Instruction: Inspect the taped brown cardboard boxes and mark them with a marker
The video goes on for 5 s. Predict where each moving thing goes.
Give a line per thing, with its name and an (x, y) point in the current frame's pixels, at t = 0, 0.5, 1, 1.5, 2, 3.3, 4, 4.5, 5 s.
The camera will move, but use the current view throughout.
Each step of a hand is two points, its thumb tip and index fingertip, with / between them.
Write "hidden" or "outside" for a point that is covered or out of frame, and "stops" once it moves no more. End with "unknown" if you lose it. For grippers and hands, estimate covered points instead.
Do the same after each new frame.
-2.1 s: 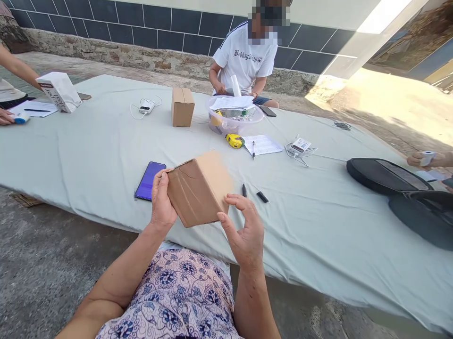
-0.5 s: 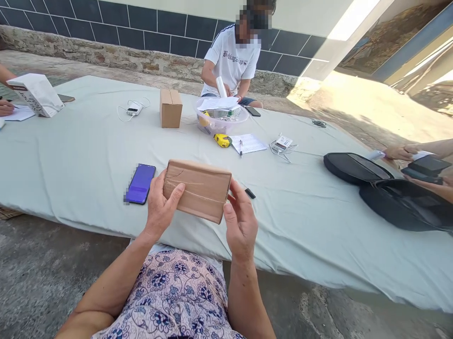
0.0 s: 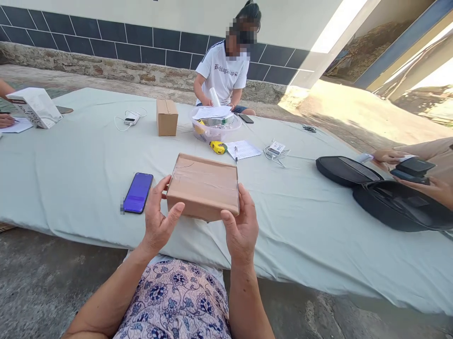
brown cardboard box with black scribbles: (203, 187) (196, 201) (196, 196) (192, 193) (179, 182) hidden (195, 189) (190, 192) (193, 194)
left hand: (179, 199)/(169, 176) (177, 194)/(167, 173) (188, 181)/(172, 157) (177, 192)/(174, 174) (155, 179)/(165, 177) unknown
right hand: (221, 208)/(236, 184) (217, 203)/(225, 181) (220, 177)/(223, 163) (221, 179)/(222, 161) (201, 208)/(206, 184) (213, 205)/(230, 175) (221, 199)/(221, 181) unknown

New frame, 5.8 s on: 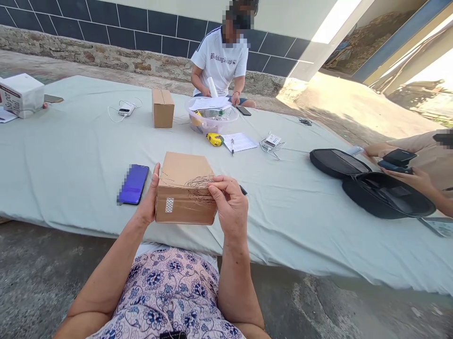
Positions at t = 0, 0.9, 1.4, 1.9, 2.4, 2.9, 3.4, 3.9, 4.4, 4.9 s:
brown cardboard box with black scribbles: (186, 189) (197, 192) (195, 190) (194, 190) (184, 186) (188, 186) stops
black marker pen: hidden hidden hidden hidden (226, 190) (234, 178) (187, 205) (226, 209) hidden (243, 181)
left hand: (154, 172)/(158, 163) (187, 193)/(177, 168) unknown
right hand: (210, 185)/(207, 187) (199, 185)/(219, 172) (199, 183)/(216, 168) (197, 184)/(214, 167) (224, 191)/(227, 187) (237, 189)/(229, 182) (198, 220)/(185, 208) (221, 217)/(218, 202) (201, 214)/(197, 202) (233, 186)/(233, 179)

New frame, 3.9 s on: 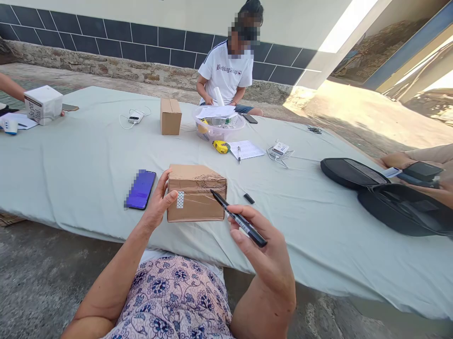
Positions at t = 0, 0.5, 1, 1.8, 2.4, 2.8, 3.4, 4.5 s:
brown cardboard box with black scribbles: (197, 193) (203, 194) (199, 193) (203, 178) (200, 167) stops
black marker pen: (239, 218) (227, 213) (255, 190) (232, 190) stops
smartphone with purple screen: (141, 189) (141, 189) (141, 189) (141, 189) (141, 189) (141, 189) (152, 191) (173, 189)
left hand: (176, 189)/(173, 170) (179, 191)/(174, 170) (176, 189)/(174, 169) (182, 182)/(183, 173) (170, 180)/(166, 170) (126, 184)/(128, 189) (140, 185)/(141, 190) (158, 182)/(155, 187)
right hand: (229, 226)/(225, 211) (208, 222)/(205, 209) (240, 194)/(241, 188) (225, 201)/(222, 192) (215, 197)/(218, 188) (220, 198)/(221, 190) (221, 199)/(221, 191) (201, 202)/(194, 201)

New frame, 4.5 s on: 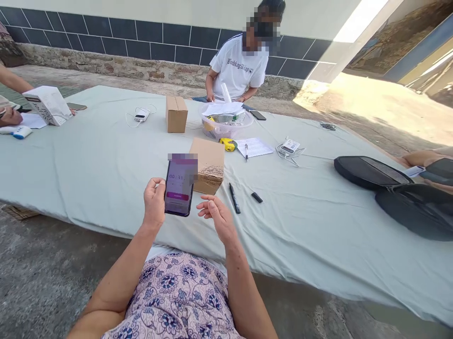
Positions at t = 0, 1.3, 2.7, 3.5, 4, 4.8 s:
brown cardboard box with black scribbles: (207, 166) (207, 166) (207, 166) (206, 178) (214, 192) (205, 187)
smartphone with purple screen: (180, 186) (202, 196) (140, 187) stops
left hand: (165, 179)/(162, 184) (186, 189)/(182, 195) (173, 171)/(172, 164) (188, 175)/(184, 157) (193, 183)/(186, 159) (184, 182)/(176, 167)
right hand: (208, 199)/(200, 199) (194, 226)/(194, 216) (211, 198)/(215, 190) (230, 200)/(233, 190) (255, 215)/(248, 208) (235, 208)/(237, 204)

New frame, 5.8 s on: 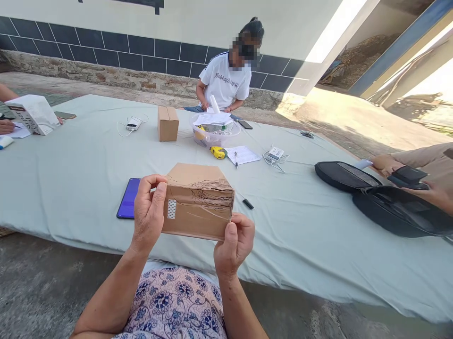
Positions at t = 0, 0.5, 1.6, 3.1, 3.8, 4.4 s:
left hand: (163, 182)/(166, 183) (161, 184)/(170, 180) (162, 182)/(171, 178) (177, 189)/(173, 181) (144, 177)/(160, 176) (171, 183)/(172, 179)
right hand: (231, 223)/(228, 221) (236, 221)/(230, 219) (236, 217)/(230, 216) (231, 214)/(228, 216) (229, 211)/(226, 208) (236, 209)/(232, 211)

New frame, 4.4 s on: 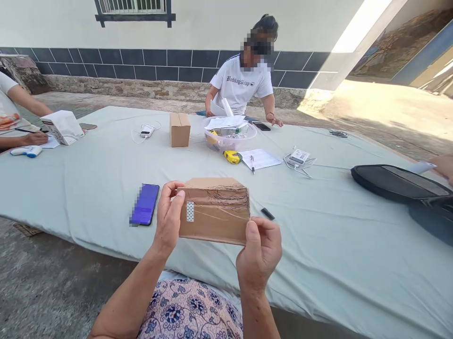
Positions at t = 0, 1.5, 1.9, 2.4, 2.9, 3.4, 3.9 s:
brown cardboard box with black scribbles: (214, 210) (208, 211) (207, 211) (208, 213) (211, 209) (215, 201) (213, 197)
left hand: (181, 191)/(182, 188) (182, 190)/(181, 193) (177, 189)/(178, 193) (178, 189)/(177, 195) (178, 193)/(179, 195) (192, 202)/(190, 200) (191, 201)/(191, 194)
right hand: (252, 222)/(248, 223) (242, 224)/(240, 226) (238, 224)/(238, 226) (241, 227)/(240, 228) (246, 228)/(240, 227) (244, 213)/(234, 217) (230, 214)/(230, 211)

